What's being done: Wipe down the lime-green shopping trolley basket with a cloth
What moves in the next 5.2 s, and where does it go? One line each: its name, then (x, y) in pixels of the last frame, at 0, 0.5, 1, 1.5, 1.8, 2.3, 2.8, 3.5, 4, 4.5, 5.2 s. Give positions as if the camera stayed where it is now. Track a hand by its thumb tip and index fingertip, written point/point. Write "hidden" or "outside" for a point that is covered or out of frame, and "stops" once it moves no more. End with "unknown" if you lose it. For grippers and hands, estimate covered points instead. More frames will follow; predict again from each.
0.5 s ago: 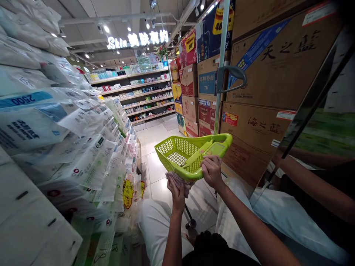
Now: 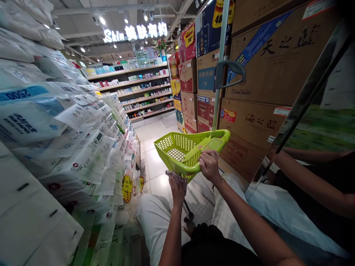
pale purple cloth: (177, 177) (180, 172) (179, 165) (187, 162) (174, 160) (185, 160) (195, 162) (188, 174) (185, 171) stops
left hand: (181, 178)/(172, 171) (183, 174)/(175, 166) (182, 168)/(175, 160) (188, 164)/(187, 157) (175, 161)/(176, 155) (185, 162)/(186, 155) (193, 166)/(193, 159) (190, 172)/(188, 170) (186, 170)/(182, 165) unknown
right hand: (201, 160)/(199, 165) (206, 155)/(204, 161) (200, 158)/(200, 165) (202, 156)/(202, 163) (203, 156)/(204, 165) (208, 154)/(206, 162) (212, 155)/(205, 161) (210, 156)/(206, 161) stops

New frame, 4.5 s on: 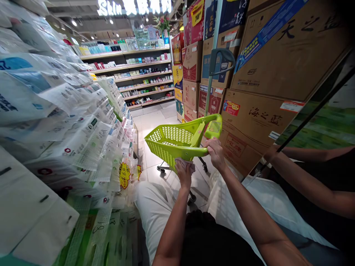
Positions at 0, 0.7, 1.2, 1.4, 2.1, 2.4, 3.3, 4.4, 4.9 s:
pale purple cloth: (183, 162) (184, 161) (183, 164) (184, 164) (188, 162) (190, 167) (177, 148) (177, 154) (193, 154)
right hand: (209, 146)/(206, 151) (208, 147)/(205, 151) (195, 148)/(196, 150) (196, 148)/(197, 150) (204, 146)/(203, 147) (205, 146)/(203, 147) (209, 142)/(208, 145) (203, 144)/(204, 146) (210, 141)/(208, 141)

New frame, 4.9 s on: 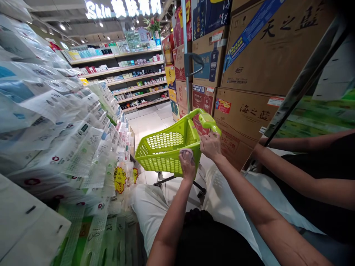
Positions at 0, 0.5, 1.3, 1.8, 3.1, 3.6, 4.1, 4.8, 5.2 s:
pale purple cloth: (187, 154) (188, 153) (164, 155) (176, 154) (149, 163) (145, 166) (146, 165) (176, 159) (188, 158)
left hand: (186, 160)/(186, 152) (190, 160)/(189, 151) (170, 158)/(169, 150) (175, 158)/(175, 150) (149, 167)/(147, 160) (148, 168)/(145, 163) (152, 168)/(149, 162) (180, 166)/(177, 157) (192, 162)/(190, 154)
right hand: (202, 141)/(200, 142) (200, 142)/(199, 142) (201, 142)/(200, 142) (189, 151)/(187, 149) (188, 154)/(187, 152) (187, 156)/(186, 153) (196, 149)/(195, 148) (201, 147)/(203, 149) (213, 140)/(212, 147)

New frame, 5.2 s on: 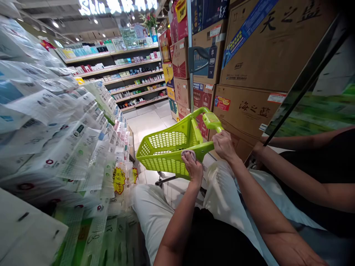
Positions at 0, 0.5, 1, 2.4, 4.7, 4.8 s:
pale purple cloth: (189, 156) (187, 157) (186, 163) (162, 163) hidden (171, 163)
left hand: (193, 161)/(190, 152) (193, 165)/(191, 159) (190, 168)/(190, 160) (166, 164)/(165, 161) unknown

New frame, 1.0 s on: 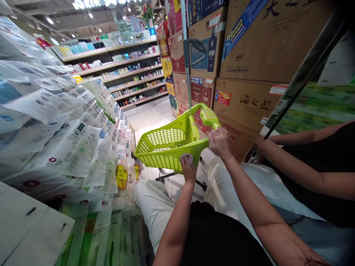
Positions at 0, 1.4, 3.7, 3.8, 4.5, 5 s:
pale purple cloth: (186, 159) (163, 160) hidden (172, 159) hidden hidden
left hand: (190, 163)/(190, 156) (167, 161)/(165, 158) unknown
right hand: (209, 135)/(206, 140) (209, 136)/(207, 141) (211, 136)/(208, 140) (211, 136)/(208, 141) (184, 148)/(185, 148) (185, 150)/(187, 149)

